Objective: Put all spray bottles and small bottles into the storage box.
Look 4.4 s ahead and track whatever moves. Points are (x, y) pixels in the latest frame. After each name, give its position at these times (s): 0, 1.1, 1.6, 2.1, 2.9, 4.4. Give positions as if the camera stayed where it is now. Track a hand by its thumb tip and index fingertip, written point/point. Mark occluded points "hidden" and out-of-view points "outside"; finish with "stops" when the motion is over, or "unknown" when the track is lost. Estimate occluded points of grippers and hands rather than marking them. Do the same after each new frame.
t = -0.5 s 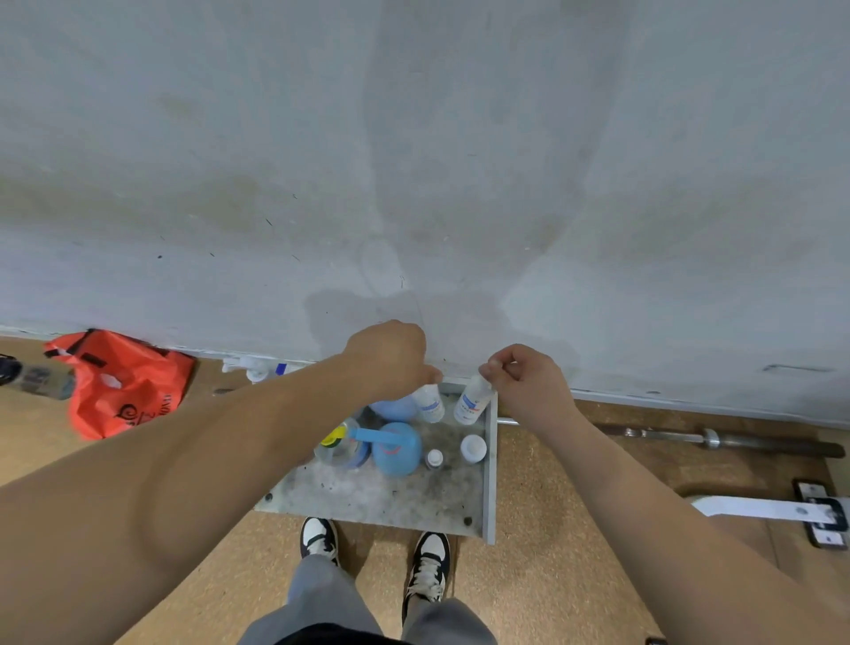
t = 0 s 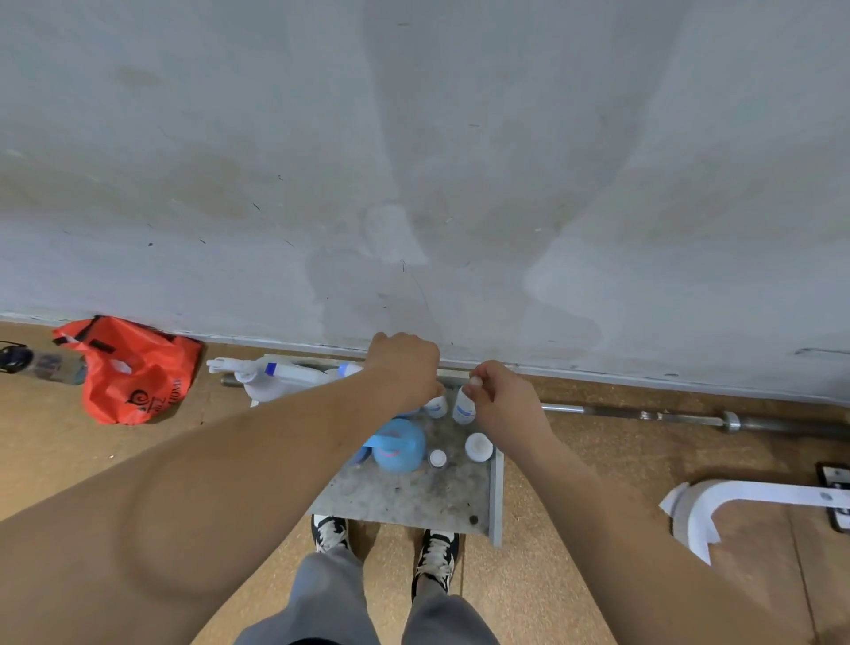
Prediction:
small bottle with purple label: (437, 457) (437, 457) (437, 457) (439, 464) (442, 476) (436, 465)
small white bottle with blue label: (478, 447) (478, 447) (477, 448) (475, 450) (477, 472) (461, 459)
left hand: (439, 375)/(418, 377) (424, 385)/(419, 394) (420, 396)/(427, 396) (420, 458)/(424, 454) (448, 440)/(420, 443) (421, 450)/(421, 457)
right hand: (476, 385)/(471, 384) (468, 391)/(458, 383) (456, 402)/(450, 380) (490, 472)/(471, 434) (489, 447)/(493, 452) (464, 461)/(461, 460)

